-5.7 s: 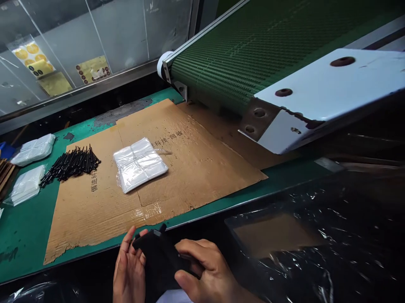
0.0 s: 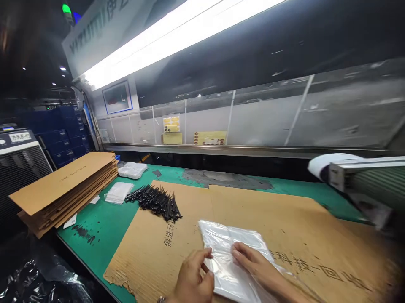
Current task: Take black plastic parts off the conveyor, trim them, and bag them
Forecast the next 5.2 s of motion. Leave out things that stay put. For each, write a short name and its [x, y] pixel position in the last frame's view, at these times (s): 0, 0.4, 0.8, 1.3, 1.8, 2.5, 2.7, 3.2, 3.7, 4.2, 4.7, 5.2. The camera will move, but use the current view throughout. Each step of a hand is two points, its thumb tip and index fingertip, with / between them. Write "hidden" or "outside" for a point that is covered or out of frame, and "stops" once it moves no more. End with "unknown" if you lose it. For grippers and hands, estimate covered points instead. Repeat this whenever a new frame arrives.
clear plastic bag: [229, 259] [238, 261] [240, 268] [245, 277] outside outside outside outside outside outside outside outside
left hand: [219, 280]/[216, 256] [229, 253]/[236, 254] [230, 269]/[227, 250] [240, 297]/[219, 244] outside outside outside outside outside outside [165, 302]/[169, 297] outside
right hand: [227, 250]/[240, 263] [233, 256]/[237, 263] [239, 251]/[248, 268] [247, 278]/outside outside outside outside outside outside outside outside outside

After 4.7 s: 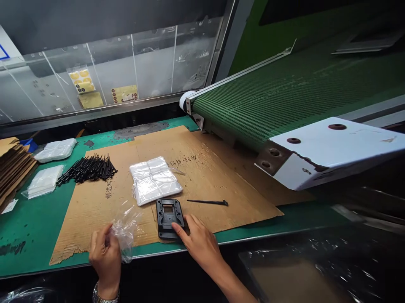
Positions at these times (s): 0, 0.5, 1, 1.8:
black plastic frame part: [170, 219] [147, 284] [155, 249] [157, 241]
clear plastic bag: [125, 230] [149, 233] [144, 225] [167, 247]
left hand: [110, 231]/[113, 225] [135, 227]/[136, 224] [138, 240]/[139, 230] [185, 292]/[189, 271]
right hand: [176, 218]/[182, 222] [166, 276]/[155, 283] [164, 249]/[160, 245] [170, 231]/[168, 227]

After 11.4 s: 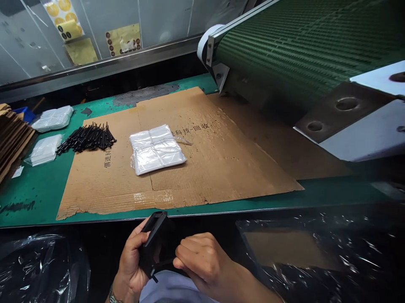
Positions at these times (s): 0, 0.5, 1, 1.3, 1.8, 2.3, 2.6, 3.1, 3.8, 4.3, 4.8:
black plastic frame part: [155, 244] [156, 237] [159, 251] [160, 253] [162, 267] [152, 260] [170, 261] [160, 245] [157, 245] [161, 249] [162, 256]
thin black trimming tool: [166, 263] [167, 250] [172, 217] [177, 234] [171, 245] [174, 292] [174, 284] [173, 272] [171, 257] [176, 241] [173, 219]
left hand: [156, 235]/[157, 218] [155, 226]/[153, 211] [158, 243]/[158, 218] [154, 244]/[152, 222] [157, 261]/[154, 239] [149, 246]/[146, 228] [163, 248]/[163, 233] [149, 221]/[151, 214] [154, 224]/[153, 220] [154, 227]/[149, 211] [154, 237]/[156, 216]
right hand: [172, 256]/[187, 275] [174, 247]/[182, 265] [181, 218]/[190, 238] [188, 232]/[198, 255] [182, 243]/[189, 263] [189, 291]/[196, 297] [198, 285]/[179, 257] [179, 288]/[168, 259] [180, 258]/[189, 267] [189, 239]/[192, 260] [186, 220]/[190, 241]

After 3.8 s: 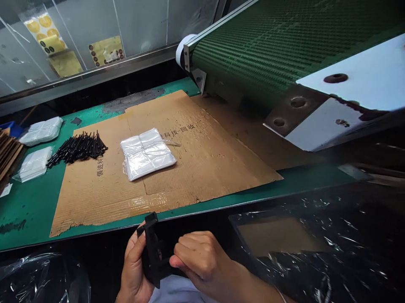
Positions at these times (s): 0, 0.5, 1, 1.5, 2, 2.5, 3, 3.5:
black plastic frame part: [153, 251] [156, 254] [158, 261] [156, 262] [156, 265] [160, 268] [146, 266] [140, 257]
thin black trimming tool: [166, 261] [169, 244] [165, 222] [167, 246] [171, 226] [167, 236] [179, 229] [198, 174]
left hand: [148, 229]/[148, 225] [147, 233]/[143, 216] [149, 243]/[150, 221] [148, 237]/[152, 221] [144, 234]/[151, 222] [152, 246]/[152, 228] [157, 246]/[163, 265] [155, 237]/[154, 256]
right hand: [173, 261]/[185, 269] [180, 240]/[186, 261] [177, 222]/[183, 242] [176, 243]/[182, 264] [183, 224]/[188, 248] [162, 241]/[155, 228] [172, 227]/[163, 231] [207, 179]/[201, 176]

